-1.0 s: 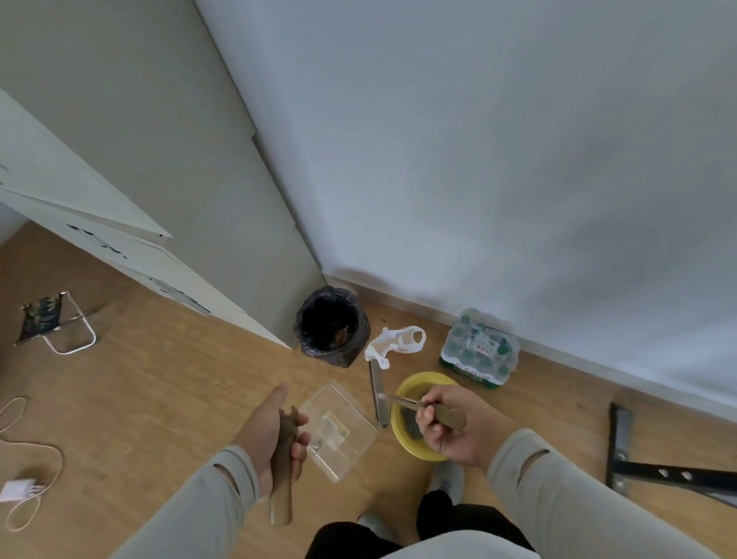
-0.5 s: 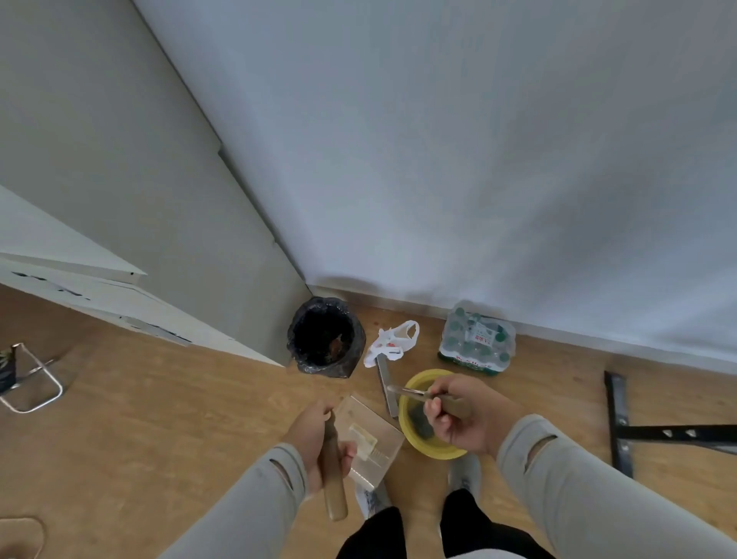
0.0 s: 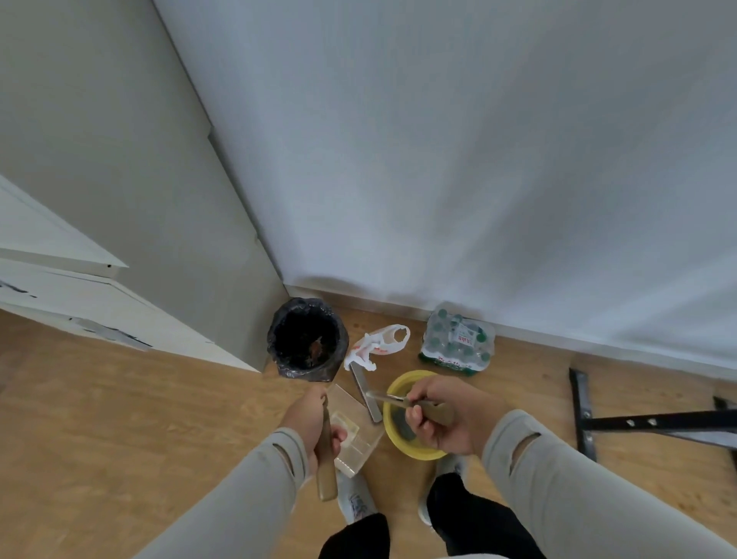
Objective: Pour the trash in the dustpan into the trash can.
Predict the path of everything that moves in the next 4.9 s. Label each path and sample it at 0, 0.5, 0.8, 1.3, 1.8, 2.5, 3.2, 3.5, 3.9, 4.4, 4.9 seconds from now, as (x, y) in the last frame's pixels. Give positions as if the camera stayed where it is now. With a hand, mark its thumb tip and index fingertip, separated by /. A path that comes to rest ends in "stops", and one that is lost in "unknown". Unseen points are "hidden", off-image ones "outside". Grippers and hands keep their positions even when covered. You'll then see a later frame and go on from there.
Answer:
clear dustpan with long wooden-grip handle: (343, 430) (348, 406) (355, 380) (360, 365) (360, 355) (366, 358) (370, 341) (370, 337) (379, 334) (384, 353) (385, 372)
broom with metal shaft and wooden grip: (391, 400) (395, 366) (405, 339) (413, 313) (409, 325) (410, 326) (382, 299) (375, 295) (371, 273) (367, 283) (365, 287)
white plastic bag with red print: (375, 345) (375, 345) (369, 323) (386, 289) (381, 264) stops
left hand: (326, 394)/(334, 411) (330, 376)/(336, 393) (337, 355)/(341, 369) (346, 330)/(349, 344) (341, 321)/(344, 332) (348, 347)/(354, 354) (368, 337)/(364, 332) (376, 336)/(371, 334) (382, 314)/(374, 306) (388, 321)/(372, 306) (389, 335)/(376, 321)
right hand: (408, 405)/(406, 405) (410, 365)/(409, 367) (420, 346)/(420, 344) (425, 321)/(425, 319) (422, 320)/(426, 323) (423, 324)/(426, 327) (383, 295)/(377, 288) (369, 283)/(369, 284) (365, 281)/(370, 285) (362, 293)/(369, 298) (362, 296)/(365, 298)

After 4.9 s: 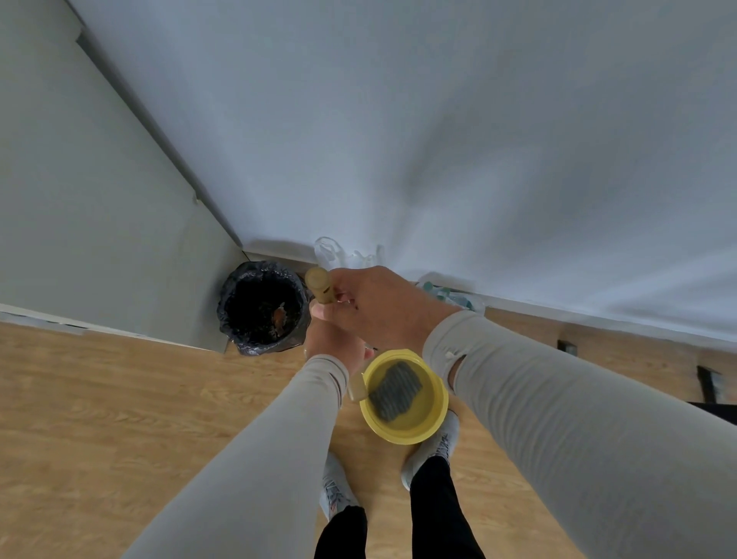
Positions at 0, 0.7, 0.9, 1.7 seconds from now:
left hand: (361, 336)/(345, 316) (363, 345)/(346, 321) (359, 341)/(345, 327) (347, 330)/(339, 313)

